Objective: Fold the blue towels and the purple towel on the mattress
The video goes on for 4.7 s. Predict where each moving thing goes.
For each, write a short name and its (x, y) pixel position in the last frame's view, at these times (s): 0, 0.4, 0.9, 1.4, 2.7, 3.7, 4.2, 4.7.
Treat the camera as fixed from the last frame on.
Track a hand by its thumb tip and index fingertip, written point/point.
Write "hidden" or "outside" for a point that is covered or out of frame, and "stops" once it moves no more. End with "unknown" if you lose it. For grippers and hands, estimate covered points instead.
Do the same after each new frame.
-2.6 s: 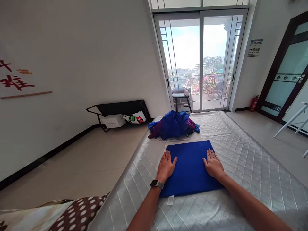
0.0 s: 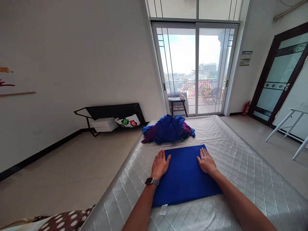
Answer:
left hand: (171, 155)/(164, 150) (197, 163)/(193, 156) (169, 168)/(162, 161) (169, 168)/(162, 160) (187, 197)/(188, 200) (201, 181)/(200, 181) (175, 176)/(171, 165) (168, 174)/(168, 167)

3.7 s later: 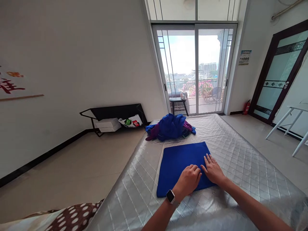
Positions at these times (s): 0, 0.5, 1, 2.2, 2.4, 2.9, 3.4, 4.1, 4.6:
left hand: (201, 172)/(200, 173) (177, 169)/(173, 160) (170, 167)/(171, 161) (171, 155)/(165, 151) (171, 156)/(166, 151) (183, 152)/(177, 147) (180, 151)/(175, 147) (172, 152)/(165, 149) (203, 155)/(199, 148)
right hand: (201, 164)/(203, 156) (201, 165)/(203, 156) (199, 154)/(203, 147) (197, 146)/(199, 141) (197, 146)/(199, 141) (197, 146)/(199, 141) (197, 146)/(199, 141) (200, 153)/(202, 146) (201, 154)/(201, 147)

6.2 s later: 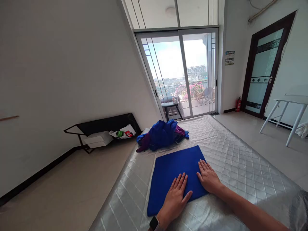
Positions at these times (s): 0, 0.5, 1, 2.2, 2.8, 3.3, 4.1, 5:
blue towel: (177, 176) (178, 178) (179, 178) (212, 181) (203, 111) (202, 127) stops
blue towel: (162, 133) (162, 133) (162, 133) (162, 133) (162, 133) (162, 133) (162, 133) (164, 176)
right hand: (197, 173)/(197, 162) (205, 190)/(204, 191) (217, 184)/(214, 188) (255, 146)/(248, 138) (224, 99)/(223, 98) (222, 132)/(220, 132) (180, 145)/(176, 147) (172, 162)/(173, 162)

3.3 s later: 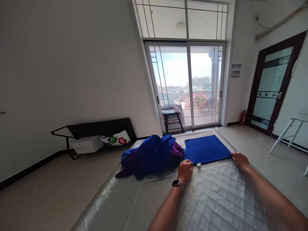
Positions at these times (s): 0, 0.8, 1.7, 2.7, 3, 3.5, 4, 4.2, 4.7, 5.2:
blue towel: (153, 153) (153, 153) outside outside outside outside outside outside outside outside
left hand: (197, 163)/(195, 161) (122, 229)/(132, 223) outside/(142, 225) outside outside outside outside outside outside outside
right hand: (232, 155)/(229, 155) (176, 174)/(171, 175) outside/(159, 230) outside (197, 225)/(192, 222) outside outside outside/(189, 224) outside (200, 218)/(196, 230)

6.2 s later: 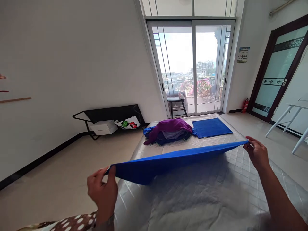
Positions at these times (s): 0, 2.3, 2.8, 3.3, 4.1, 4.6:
blue towel: (176, 162) (190, 179) stops
right hand: (247, 139)/(246, 137) (247, 167)/(245, 169) (215, 151)/(214, 145) (221, 148)/(223, 143) (206, 154)/(205, 148) (218, 150)/(217, 145)

